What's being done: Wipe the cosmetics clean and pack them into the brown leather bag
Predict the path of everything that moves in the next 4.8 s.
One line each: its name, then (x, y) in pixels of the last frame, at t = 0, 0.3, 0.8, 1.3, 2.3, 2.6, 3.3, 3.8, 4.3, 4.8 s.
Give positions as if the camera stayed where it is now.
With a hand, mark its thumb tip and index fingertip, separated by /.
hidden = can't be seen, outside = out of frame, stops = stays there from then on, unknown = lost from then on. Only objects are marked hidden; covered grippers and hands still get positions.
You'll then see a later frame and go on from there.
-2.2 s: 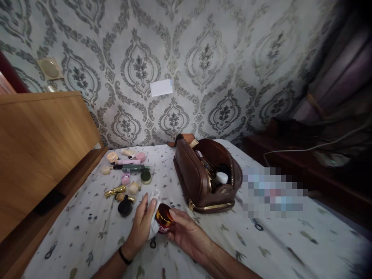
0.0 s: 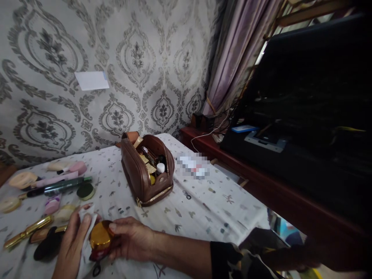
white wipe: (87, 236) (88, 242) (99, 225) (91, 229) (83, 234) (91, 231) (78, 233) (89, 227) (77, 231) (86, 229)
red jar with gold lid: (101, 239) (102, 237) (114, 216) (109, 221) (101, 235) (104, 231) (96, 235) (101, 228) (97, 231) (100, 229)
left hand: (89, 213)/(89, 207) (90, 216)/(94, 222) (102, 225)/(103, 210) (98, 223)/(97, 212) (90, 225)/(96, 218) (106, 234)/(105, 216) (84, 218)/(95, 223) (100, 231)/(102, 219) (84, 219)/(88, 227) (87, 219)/(104, 217)
right hand: (110, 227)/(101, 232) (111, 227)/(100, 230) (121, 206)/(114, 210) (116, 217)/(111, 214) (110, 227)/(102, 229) (113, 220)/(105, 221) (104, 228)/(99, 230) (105, 221)/(103, 223) (103, 228)/(103, 230) (105, 224)/(102, 227)

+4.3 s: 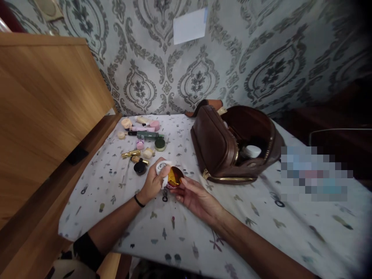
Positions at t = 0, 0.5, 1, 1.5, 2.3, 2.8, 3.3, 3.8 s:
white wipe: (163, 170) (168, 172) (166, 170) (164, 170) (169, 173) (172, 175) (172, 176) (165, 175)
red jar with gold lid: (175, 178) (177, 178) (177, 177) (175, 181) (175, 179) (180, 180) (182, 175) (185, 172)
left hand: (170, 165)/(168, 171) (171, 165)/(179, 170) (174, 170)/(174, 169) (170, 166)/(173, 170) unknown
right hand: (182, 179)/(178, 179) (183, 177)/(178, 177) (184, 177)/(179, 179) (183, 178)/(175, 178) (183, 178)/(178, 176) (186, 177)/(177, 179) (190, 170)/(180, 173) (193, 171)/(187, 170)

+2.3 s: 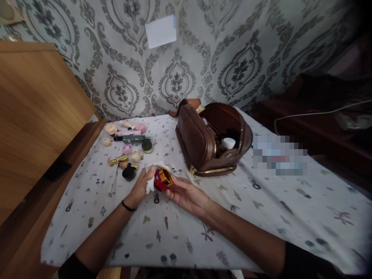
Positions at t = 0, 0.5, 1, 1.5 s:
red jar with gold lid: (163, 180) (167, 180) (169, 174) (172, 171)
right hand: (170, 177)/(166, 176) (172, 176)/(164, 179) (176, 168)/(167, 172) (178, 169)/(173, 169)

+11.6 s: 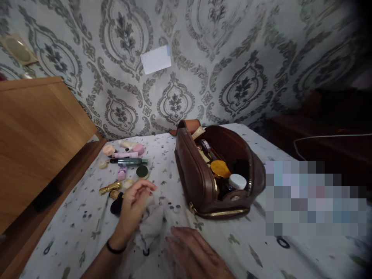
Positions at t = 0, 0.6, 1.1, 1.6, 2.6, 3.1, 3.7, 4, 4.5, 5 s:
dark green bottle: (130, 162) (130, 162) (130, 162) (130, 162) (130, 162) (130, 162) (134, 162) (129, 154) (164, 211) (178, 212)
left hand: (149, 186)/(153, 189) (166, 205)/(166, 205) (165, 204)/(165, 206) (126, 191)/(129, 194) (147, 174)/(144, 164) (136, 163)/(135, 161) (133, 163)/(135, 159) (138, 161)/(132, 152) (169, 213)/(168, 200) (162, 245)/(163, 215)
right hand: (173, 269)/(166, 245) outside/(106, 270) outside/(124, 273) (160, 253)/(147, 253) (171, 243)/(163, 245) (171, 243)/(160, 240) (160, 241)/(157, 238) (165, 239)/(158, 234) (174, 230)/(166, 214) (185, 211)/(176, 213)

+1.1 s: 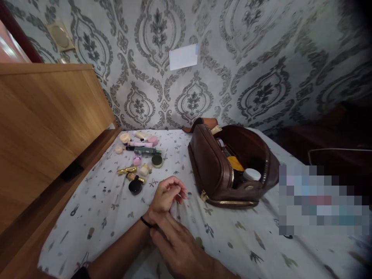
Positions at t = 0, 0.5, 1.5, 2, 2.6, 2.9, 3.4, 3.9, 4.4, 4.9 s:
white wipe: (173, 209) (173, 209) (173, 209) (173, 209) (173, 209) (173, 209) (174, 208) (175, 207) (165, 194) (164, 195)
dark green bottle: (146, 150) (146, 150) (146, 150) (146, 150) (150, 151) (152, 141) (185, 192) (196, 195) (188, 194) (179, 199)
left hand: (185, 186)/(184, 189) (148, 172)/(149, 175) (163, 163)/(160, 154) (154, 152)/(152, 150) (150, 151)/(151, 148) (161, 147)/(154, 140) (194, 190)/(188, 183) (178, 220)/(179, 197) (167, 187)/(169, 186) (163, 173)/(162, 171)
right hand: (155, 237)/(150, 233) (177, 226)/(166, 224) (186, 220)/(180, 220) (185, 220)/(176, 216) (174, 219)/(171, 216) (179, 217)/(173, 212) (197, 205)/(186, 194) (206, 192)/(193, 196) (193, 200)/(185, 194) (183, 222)/(177, 192)

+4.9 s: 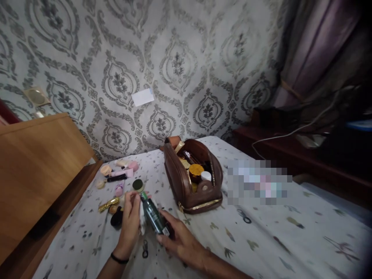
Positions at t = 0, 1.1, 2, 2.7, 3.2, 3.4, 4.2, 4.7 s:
white wipe: (141, 217) (142, 215) (142, 215) (142, 215) (142, 215) (142, 215) (138, 214) (138, 201)
pale pink tube: (121, 174) (121, 174) (121, 174) (129, 174) (126, 171) (127, 169) (175, 218) (163, 236)
left hand: (138, 195)/(139, 194) (134, 178)/(134, 182) (125, 172)/(126, 173) (120, 174)/(122, 171) (128, 172)/(129, 169) (128, 171)/(129, 167) (137, 215)/(143, 212) (143, 201)/(148, 201)
right hand: (157, 238)/(153, 210) (163, 237)/(155, 220) (167, 237)/(155, 220) (162, 235)/(154, 220) (159, 206)/(156, 204) (159, 203)/(155, 202) (161, 200)/(157, 198) (140, 222)/(140, 208)

